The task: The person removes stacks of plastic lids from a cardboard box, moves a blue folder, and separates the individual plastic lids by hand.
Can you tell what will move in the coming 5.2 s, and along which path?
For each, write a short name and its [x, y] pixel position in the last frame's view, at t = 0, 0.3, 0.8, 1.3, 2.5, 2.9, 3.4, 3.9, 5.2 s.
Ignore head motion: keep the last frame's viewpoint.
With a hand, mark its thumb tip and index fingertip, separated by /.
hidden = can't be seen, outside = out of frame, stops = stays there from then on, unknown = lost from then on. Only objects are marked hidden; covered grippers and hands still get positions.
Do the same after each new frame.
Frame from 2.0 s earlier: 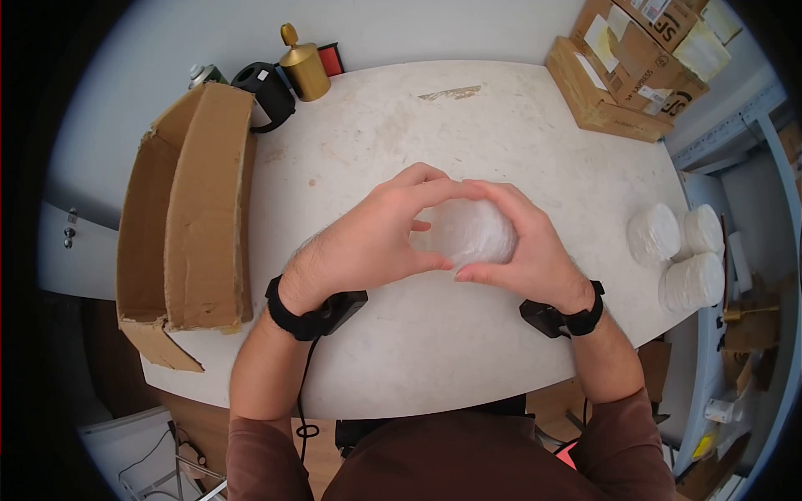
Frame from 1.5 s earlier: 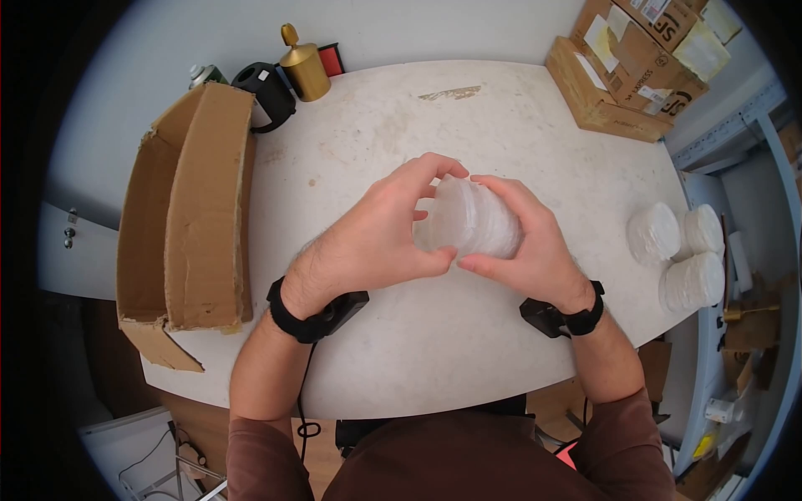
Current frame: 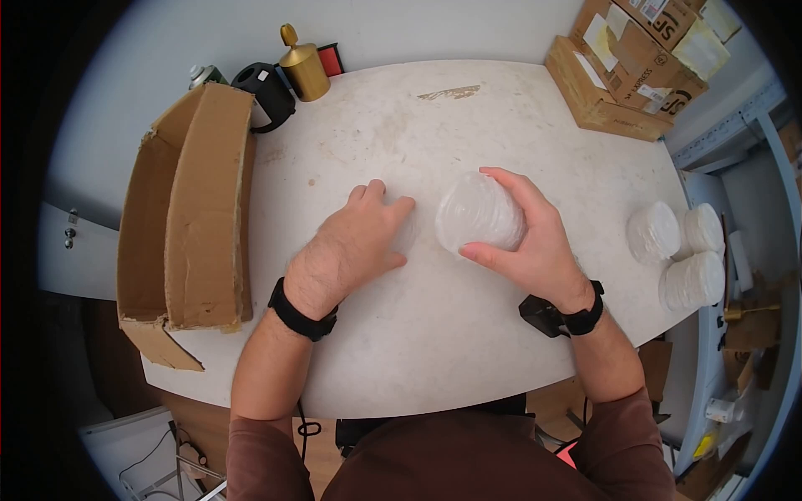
clear plastic lid: hidden hidden hidden hidden [394, 190] [396, 220] [398, 219] hidden hidden
left hand: [387, 266]/[406, 206] [396, 252]/[410, 202] [411, 251]/[425, 169] [448, 285]/[483, 184] [412, 223]/[412, 141] [396, 261]/[400, 193] [405, 254]/[405, 189] [420, 243]/[429, 156] [435, 222]/[434, 131]

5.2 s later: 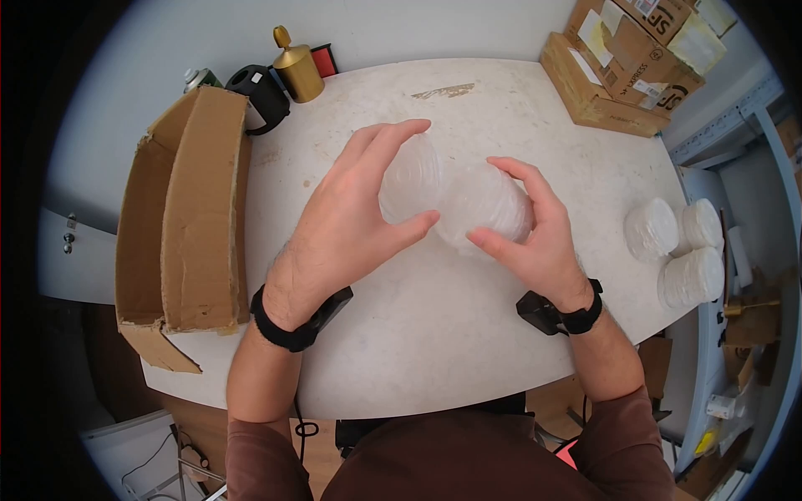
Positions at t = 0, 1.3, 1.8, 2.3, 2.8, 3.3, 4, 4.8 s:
stack of clear plastic lids: [484, 209] [481, 209] [478, 213] [478, 222] [477, 216] hidden hidden [474, 228]
clear plastic lid: [409, 179] [399, 213] hidden hidden hidden hidden hidden hidden
clear plastic lid: hidden hidden hidden [445, 222] [394, 212] [397, 210] [397, 217] [385, 209]
left hand: [428, 222]/[425, 129] [407, 251]/[415, 203] [427, 253]/[441, 157] [452, 264]/[479, 179] [399, 247]/[389, 179] [410, 253]/[397, 176] [400, 242]/[404, 200] [459, 274]/[467, 197]
right hand: [468, 236]/[488, 165] [466, 234]/[488, 166] [464, 240]/[484, 170] [460, 255]/[469, 178] [466, 240]/[480, 170] unknown

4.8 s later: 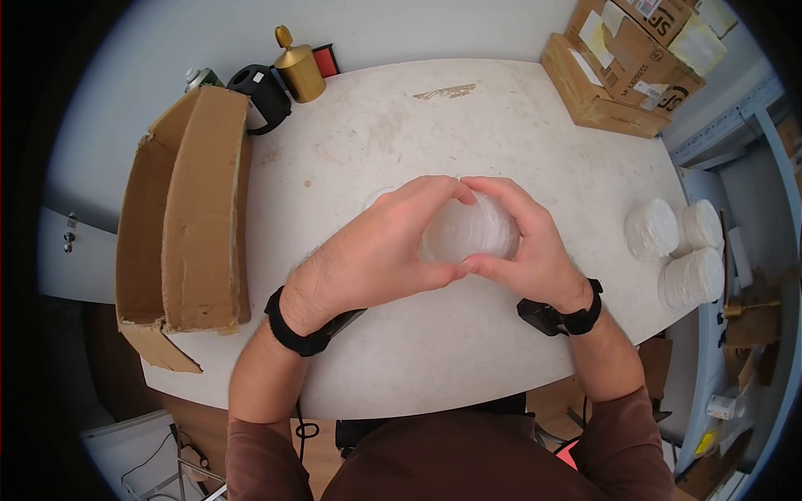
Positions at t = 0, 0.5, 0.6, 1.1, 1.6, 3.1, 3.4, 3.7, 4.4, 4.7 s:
clear plastic lid: hidden hidden hidden hidden [443, 228] [399, 212] [397, 217] [392, 211] [392, 211] hidden
left hand: [460, 274]/[469, 197] [452, 269]/[456, 225] [461, 271]/[455, 229] [443, 277]/[441, 240] [442, 269]/[443, 236] [406, 246]/[406, 188] [407, 252]/[417, 192] [408, 254]/[417, 206] [460, 287]/[474, 167] [458, 277]/[474, 171]

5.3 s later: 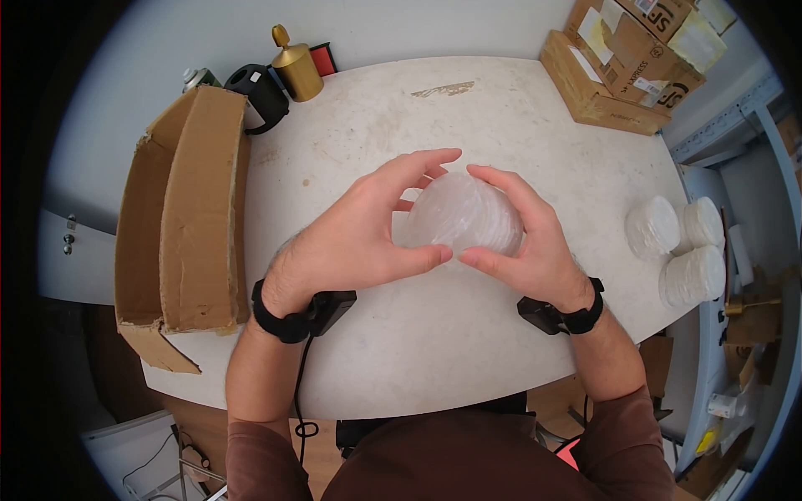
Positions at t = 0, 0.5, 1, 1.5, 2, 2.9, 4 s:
clear plastic lid: [441, 212] [417, 186] [395, 211] [394, 214] [390, 211] [390, 211] hidden
left hand: [435, 252]/[459, 156] [426, 226]/[429, 139] [402, 245]/[401, 179] [400, 249]/[412, 192] [420, 253]/[420, 175] [458, 287]/[479, 174] [441, 249]/[449, 154]

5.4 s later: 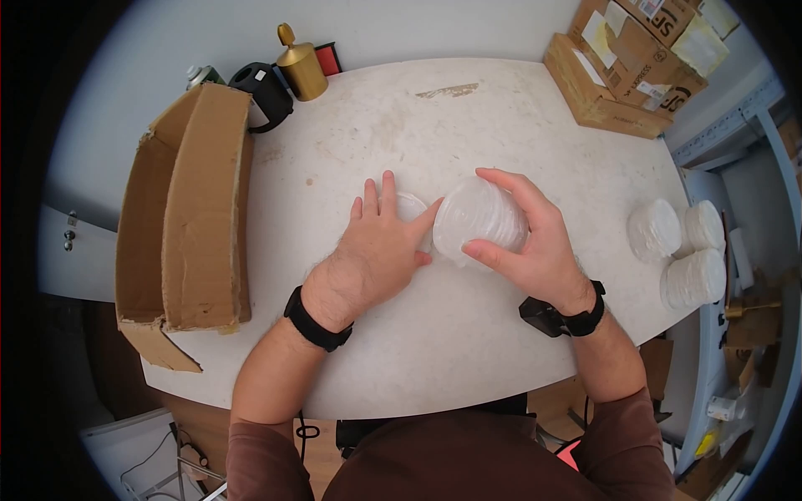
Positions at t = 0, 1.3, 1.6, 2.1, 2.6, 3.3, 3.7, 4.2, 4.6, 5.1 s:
stack of clear plastic lids: [480, 222] [479, 222] [479, 223] [481, 229] [482, 232] [494, 229] [492, 228] [494, 228] [495, 230] [501, 231]
left hand: [418, 257]/[428, 195] [403, 252]/[417, 195] [407, 234]/[432, 165] [456, 272]/[484, 193] [448, 265]/[480, 194] [432, 254]/[469, 174] [431, 255]/[462, 166] [442, 261]/[454, 169] [453, 271]/[480, 172] [464, 264]/[476, 157]

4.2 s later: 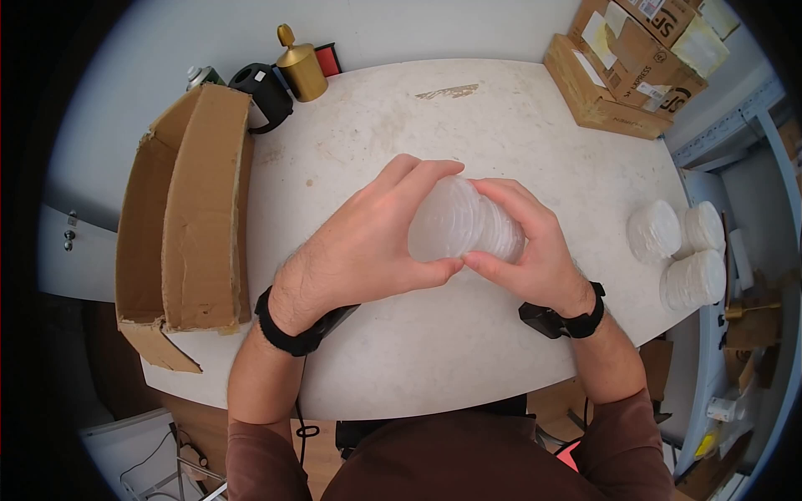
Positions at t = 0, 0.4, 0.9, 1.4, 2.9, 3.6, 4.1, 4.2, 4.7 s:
clear plastic lid: [445, 219] [455, 228] [462, 214] [460, 218] [461, 218] [460, 211] [452, 218] stops
left hand: [441, 262]/[453, 170] [452, 272]/[480, 173] [463, 265]/[475, 158] [458, 270]/[472, 165] [445, 255]/[472, 162] [442, 255]/[472, 160] [445, 259]/[464, 170] stops
right hand: [466, 257]/[472, 185] [471, 256]/[473, 183] [471, 258]/[473, 185] [469, 258]/[475, 184] [473, 259]/[472, 188] [480, 247]/[478, 187] [480, 245]/[488, 168] [480, 248]/[484, 172] [480, 246]/[482, 186]

